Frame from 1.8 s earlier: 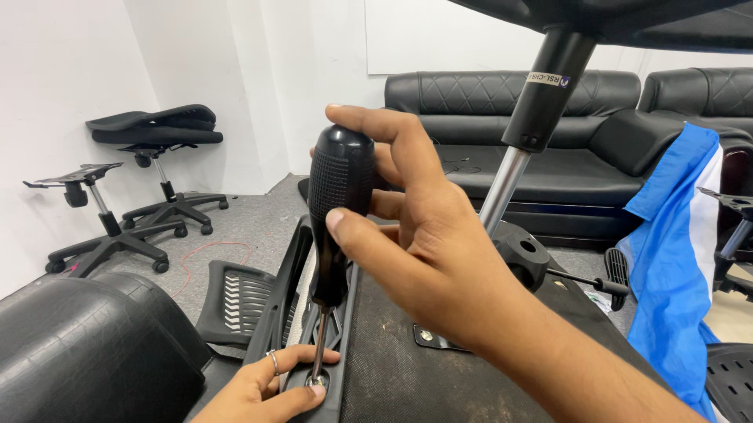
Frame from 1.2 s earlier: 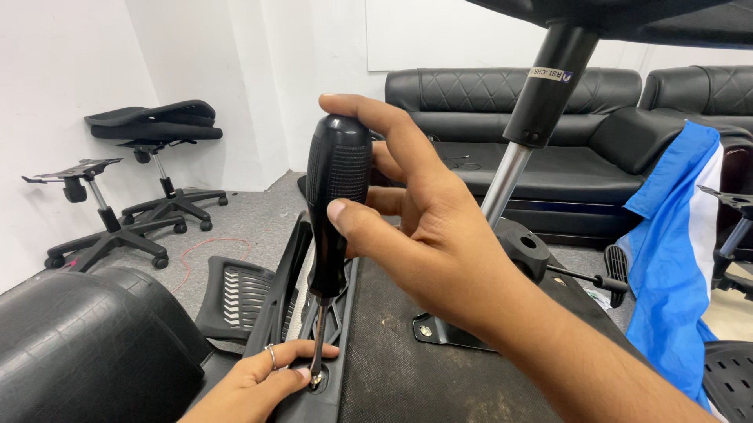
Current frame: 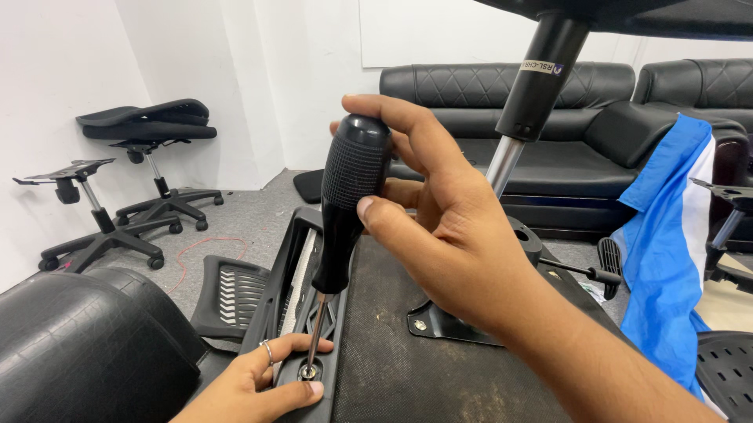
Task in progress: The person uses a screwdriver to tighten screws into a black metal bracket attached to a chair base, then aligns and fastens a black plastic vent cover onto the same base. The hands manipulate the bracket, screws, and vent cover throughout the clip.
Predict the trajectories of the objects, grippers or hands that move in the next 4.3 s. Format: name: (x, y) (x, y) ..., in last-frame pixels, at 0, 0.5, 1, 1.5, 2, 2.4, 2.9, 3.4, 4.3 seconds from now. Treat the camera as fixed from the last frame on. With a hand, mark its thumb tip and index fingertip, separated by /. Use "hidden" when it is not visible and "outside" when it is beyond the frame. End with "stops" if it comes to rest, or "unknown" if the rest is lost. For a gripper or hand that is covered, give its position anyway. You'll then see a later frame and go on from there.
black-handled screwdriver: (339, 237) (328, 233) (322, 244) (326, 249) (334, 243) (348, 241) (355, 245) (356, 245) (346, 246)
left hand: (323, 386)/(324, 350) (316, 384)/(325, 350) (302, 370)/(321, 356) (298, 367)/(321, 354) (303, 375)/(322, 355) (299, 373)/(322, 352) (309, 368)/(322, 354) (303, 378)/(319, 353) (317, 388)/(320, 353)
right hand: (358, 208)/(353, 105) (336, 217)/(331, 107) (331, 234)/(323, 116) (313, 236)/(332, 125) (308, 221)/(351, 120) (344, 214)/(370, 114) (361, 221)/(372, 111) (361, 228)/(376, 116) (316, 223)/(352, 123)

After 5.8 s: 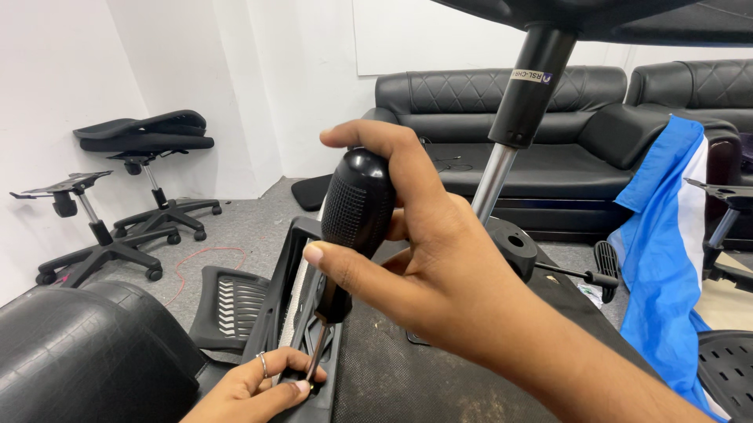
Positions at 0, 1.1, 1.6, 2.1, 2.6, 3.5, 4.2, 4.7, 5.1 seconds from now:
black-handled screwdriver: (344, 261) (341, 252) (345, 249) (348, 252) (348, 256) (344, 255) (338, 247) (355, 241) (353, 239)
left hand: (302, 386)/(313, 376) (307, 377)/(313, 368) (291, 363)/(312, 357) (292, 370)/(309, 358) (294, 371)/(307, 362) (301, 371)/(311, 364) (307, 347)/(320, 364) (304, 352)/(318, 361) (306, 354)/(318, 361)
right hand: (317, 255)/(335, 144) (329, 231)/(348, 129) (342, 237)/(350, 127) (344, 240)/(355, 127) (337, 243)/(349, 133) (321, 233)/(361, 141) (336, 240)/(353, 124) (359, 228)/(372, 120) (349, 222)/(368, 115)

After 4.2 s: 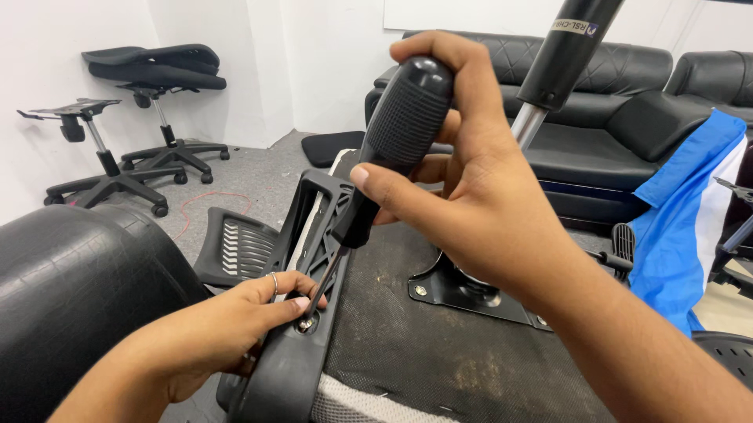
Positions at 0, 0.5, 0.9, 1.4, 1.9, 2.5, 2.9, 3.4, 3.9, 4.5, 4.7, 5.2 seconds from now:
black-handled screwdriver: (369, 188) (386, 186) (384, 183) (396, 186) (390, 186) (386, 178) (383, 184) (410, 185) (396, 179) (399, 195) (392, 178) (390, 182)
left hand: (315, 297)/(326, 316) (312, 301)/(324, 313) (314, 304)/(324, 313) (320, 338)/(320, 293) (319, 338)/(317, 296) (303, 310)/(316, 299) (302, 315)/(316, 304) (298, 298)/(317, 302) (302, 312)/(317, 303) (311, 331)/(316, 307) (318, 329)/(331, 304) (329, 297)/(322, 271)
right hand: (368, 181)/(403, 52) (392, 172)/(423, 53) (383, 163)/(419, 46) (400, 161)/(446, 49) (397, 160)/(439, 50) (394, 150)/(418, 38) (384, 157)/(419, 55) (412, 153)/(467, 60) (396, 151)/(433, 51) (382, 156)/(448, 77) (379, 169)/(433, 53) (393, 182)/(420, 55)

